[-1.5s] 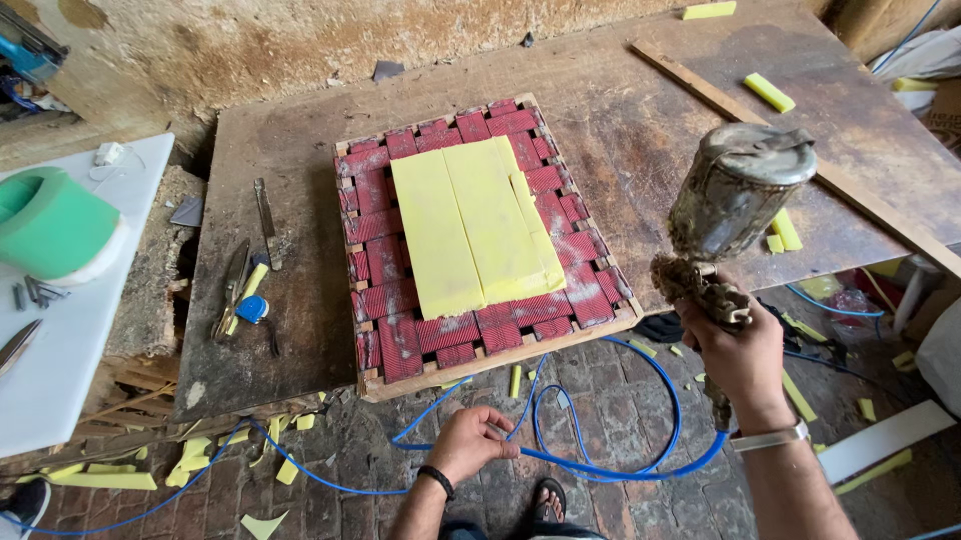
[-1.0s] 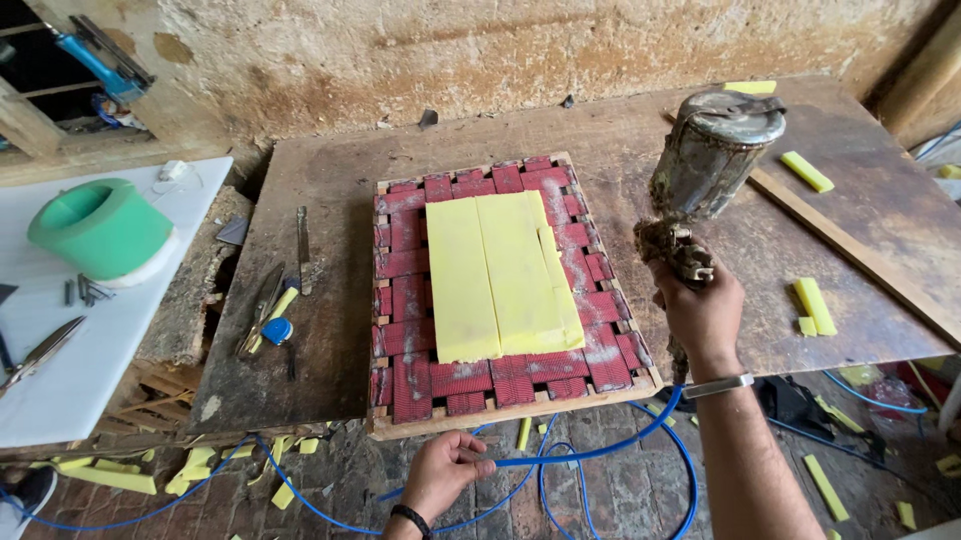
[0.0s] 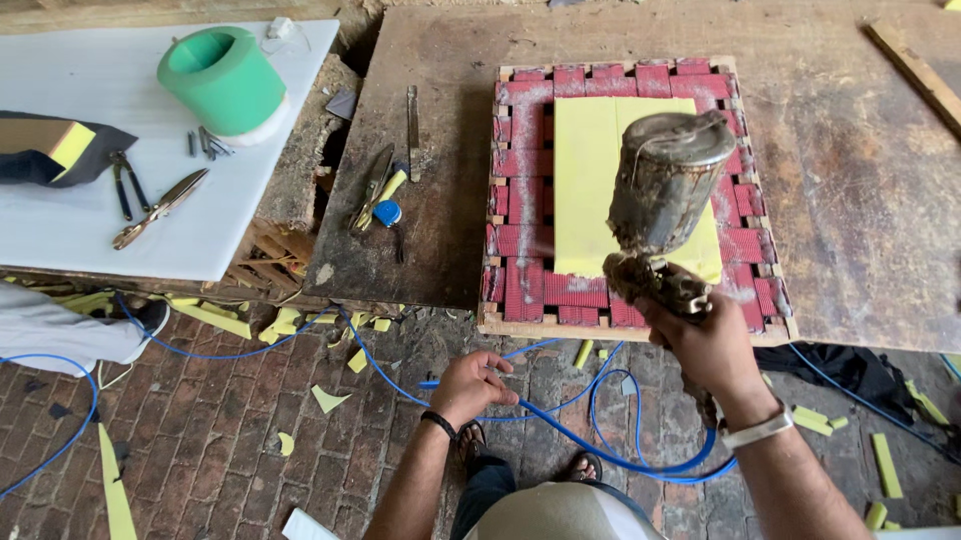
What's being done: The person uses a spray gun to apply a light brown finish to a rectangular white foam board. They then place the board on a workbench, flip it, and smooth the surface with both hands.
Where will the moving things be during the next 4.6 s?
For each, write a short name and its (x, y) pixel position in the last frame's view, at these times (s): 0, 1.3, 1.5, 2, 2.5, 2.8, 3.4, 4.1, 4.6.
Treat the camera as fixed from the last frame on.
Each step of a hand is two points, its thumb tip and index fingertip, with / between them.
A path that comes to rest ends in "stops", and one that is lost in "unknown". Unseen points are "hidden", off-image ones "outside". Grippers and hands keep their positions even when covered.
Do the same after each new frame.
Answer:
metal spray gun with cup: (662, 247) (852, 378) (915, 388) (951, 356) (954, 282) (928, 248) (812, 171) (640, 280) (674, 308)
blue air hose: (578, 442) (632, 512) (648, 507) (660, 499) (660, 464) (658, 447) (603, 413) (525, 453) (512, 453)
left hand: (512, 401)/(507, 377) (583, 445)/(586, 416) (591, 434)/(591, 408) (598, 432)/(595, 408) (586, 416)/(580, 394) (584, 409)/(575, 387) (527, 388)/(520, 370) (485, 409)/(488, 382) (480, 401)/(490, 377)
right hand: (645, 305)/(647, 285) (785, 427)/(808, 404) (838, 425)/(885, 403) (865, 397)/(895, 375) (874, 331)/(913, 310) (849, 299)/(890, 276) (742, 233)/(769, 199) (611, 334)/(625, 308) (627, 359)/(662, 337)

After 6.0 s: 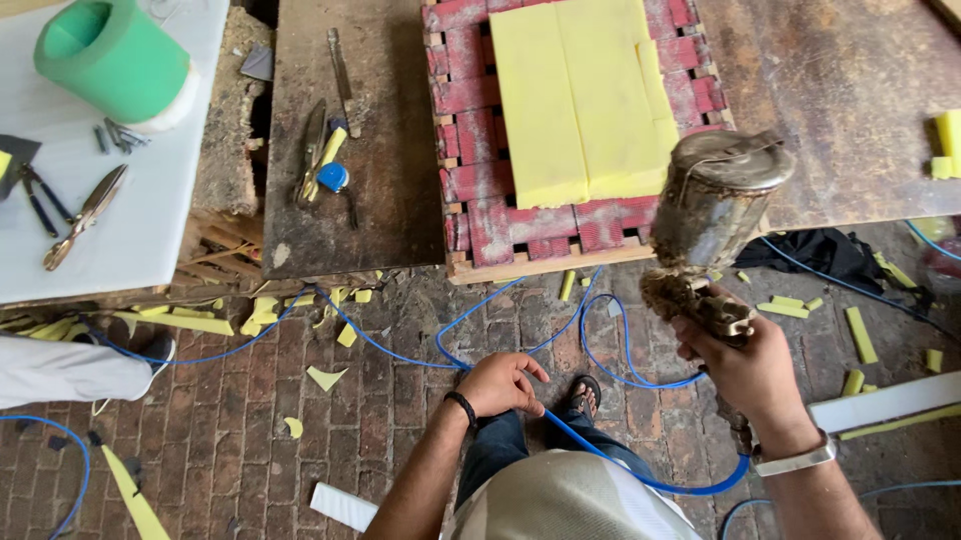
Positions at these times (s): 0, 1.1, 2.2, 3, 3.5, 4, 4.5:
metal spray gun with cup: (703, 262) outside (573, 235) (393, 175) (376, 155) (417, 160) hidden
blue air hose: (593, 447) (624, 436) (465, 346) (422, 323) (426, 310) (669, 397) (669, 397)
left hand: (540, 414)/(543, 385) (573, 394)/(574, 372) (566, 325)/(560, 296) (401, 242)/(398, 226) (398, 226)/(377, 202) (656, 325)/(671, 319) (805, 460)/(822, 466)
right hand: (682, 325)/(687, 293) (850, 323)/(861, 293) (528, 311)/(578, 252) (510, 348)/(510, 335) (540, 339)/(547, 323) (709, 481)/(715, 458) outside

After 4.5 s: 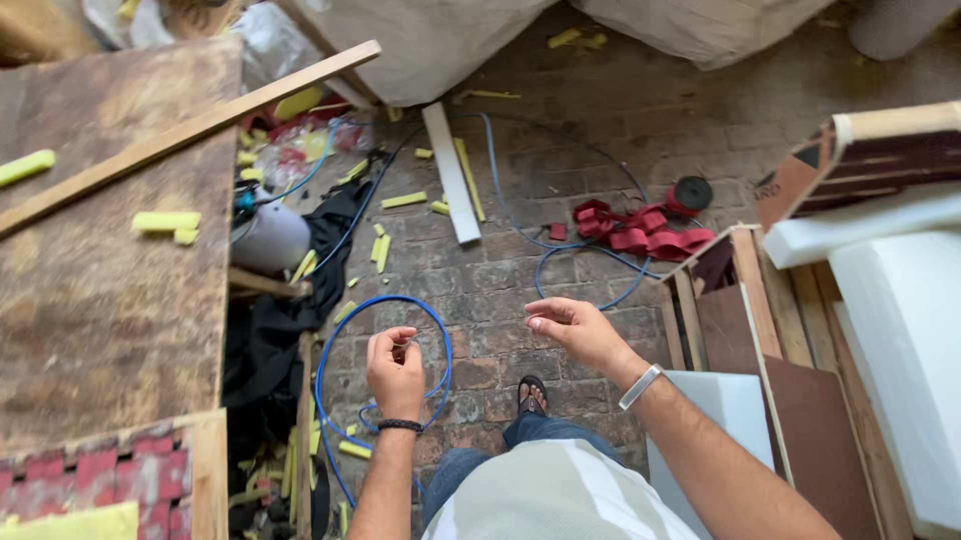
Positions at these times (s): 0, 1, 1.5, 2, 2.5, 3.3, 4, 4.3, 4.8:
white foam board with glued seam: hidden hidden (940, 268) (940, 268) (940, 268) (940, 268) outside outside outside
left hand: (412, 343)/(412, 334) (450, 258)/(458, 255) (466, 290)/(478, 282) (481, 280)/(489, 277) (550, 247)/(558, 245) (743, 147)/(776, 97) (739, 163)/(775, 118) (719, 166)/(752, 128) (844, 162)/(854, 140)
right hand: (537, 326)/(530, 312) (508, 397)/(537, 407) (553, 401)/(575, 412) (581, 369)/(592, 375) (609, 303)/(621, 309) (797, 279)/(832, 309) outside/(933, 292) outside (832, 508)/(820, 503)

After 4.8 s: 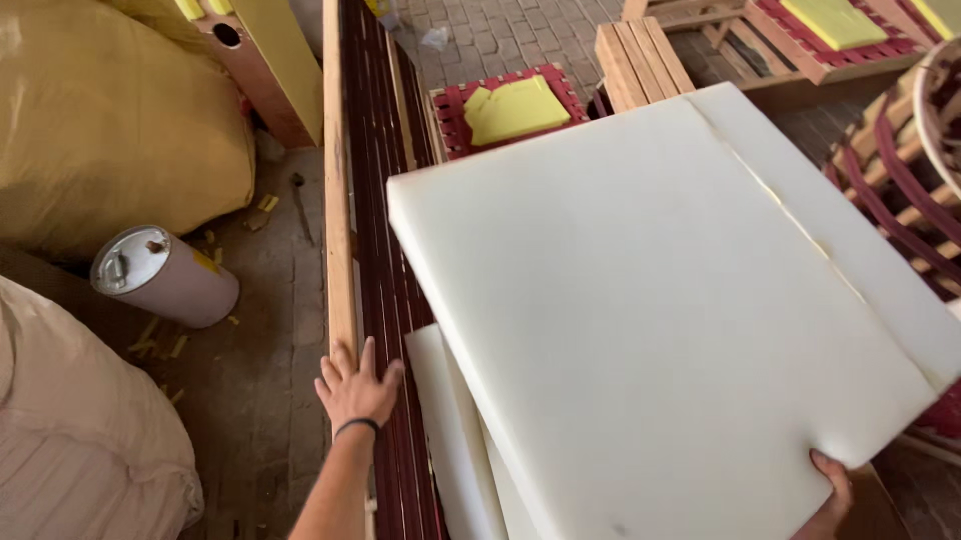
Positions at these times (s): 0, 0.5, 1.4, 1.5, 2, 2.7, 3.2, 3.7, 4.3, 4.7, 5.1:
white foam board with glued seam: (661, 315) (687, 411) (653, 418) (725, 408) (735, 480) (729, 489) outside outside outside outside outside
left hand: (394, 360)/(364, 338) (504, 405)/(464, 355) (564, 330)/(522, 288) (745, 388)/(732, 365) outside outside outside outside outside outside outside
right hand: (811, 443)/(790, 433) (780, 495)/(765, 494) (722, 495)/(698, 478) (699, 487)/(669, 472) outside outside outside outside unknown

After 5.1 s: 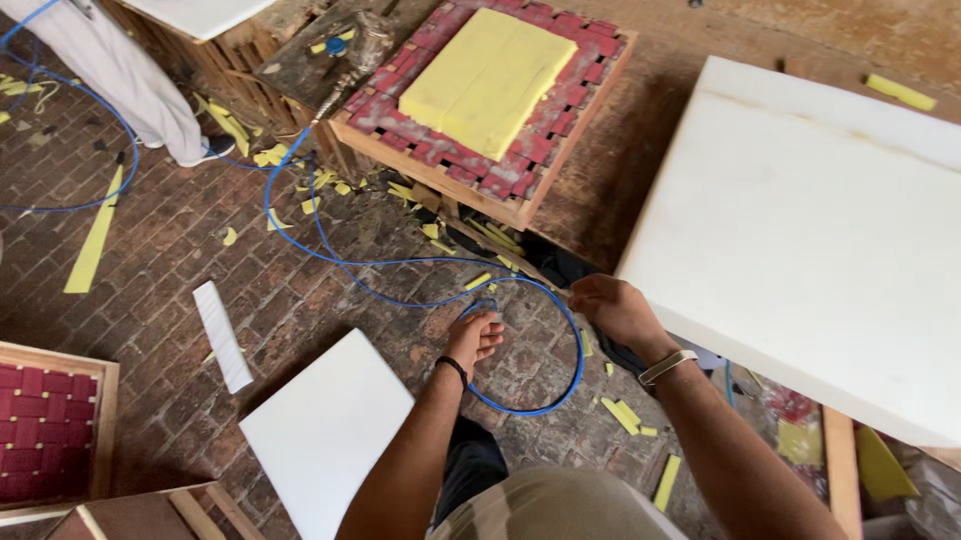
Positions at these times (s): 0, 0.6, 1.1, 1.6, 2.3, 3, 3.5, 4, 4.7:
metal spray gun with cup: (360, 60) (360, 60) (388, 55) (411, 63) outside (860, 122) (890, 63) (933, 20) outside
blue air hose: (353, 264) (353, 264) (353, 264) (312, 163) (395, 187) (592, 320) (658, 295) (692, 274) (799, 286)
left hand: (491, 314)/(496, 315) (356, 225)/(364, 231) (324, 177)/(332, 181) (309, 168)/(312, 172) (412, 214)/(406, 232) (548, 296)/(542, 301) (610, 284)/(604, 292) (647, 263)/(643, 270) (721, 287)/(717, 297)
right hand: (576, 301)/(576, 289) (390, 195)/(398, 182) (342, 119)/(376, 128) (385, 97)/(392, 100) (480, 40)/(485, 39) (766, 181)/(810, 168) (823, 110)/(840, 115) (864, 71)/(897, 67) outside

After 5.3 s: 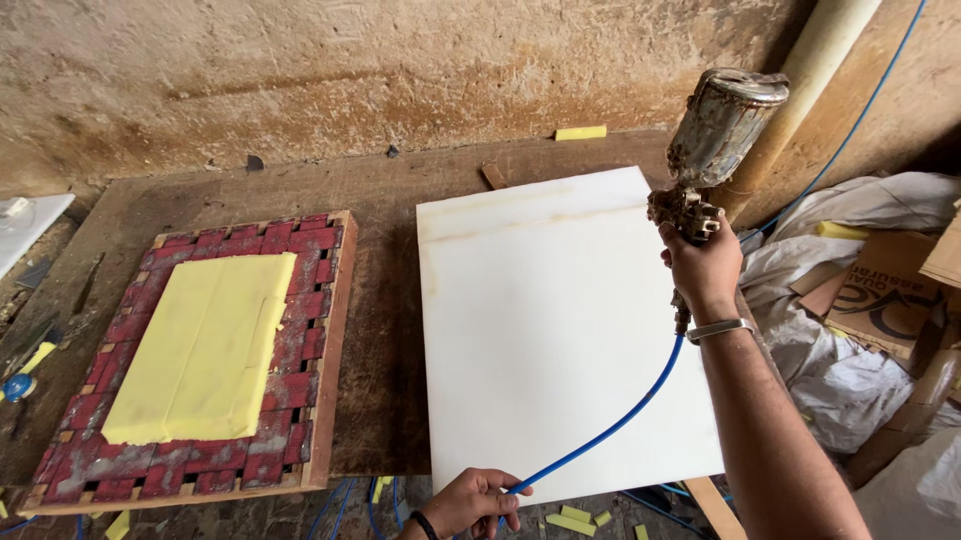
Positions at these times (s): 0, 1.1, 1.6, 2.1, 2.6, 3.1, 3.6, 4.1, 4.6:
metal spray gun with cup: (703, 183) (855, 331) (892, 494) (891, 529) (871, 378) (901, 425) outside outside outside
blue air hose: (593, 442) (629, 536) outside outside outside outside outside outside outside
left hand: (513, 497)/(525, 495) (519, 500)/(525, 502) outside/(531, 531) outside (506, 539)/(510, 534) outside/(511, 534) outside outside outside
right hand: (662, 225)/(679, 220) (795, 370)/(810, 370) (819, 522)/(830, 525) outside (798, 418)/(816, 408) (822, 465)/(850, 455) outside outside outside

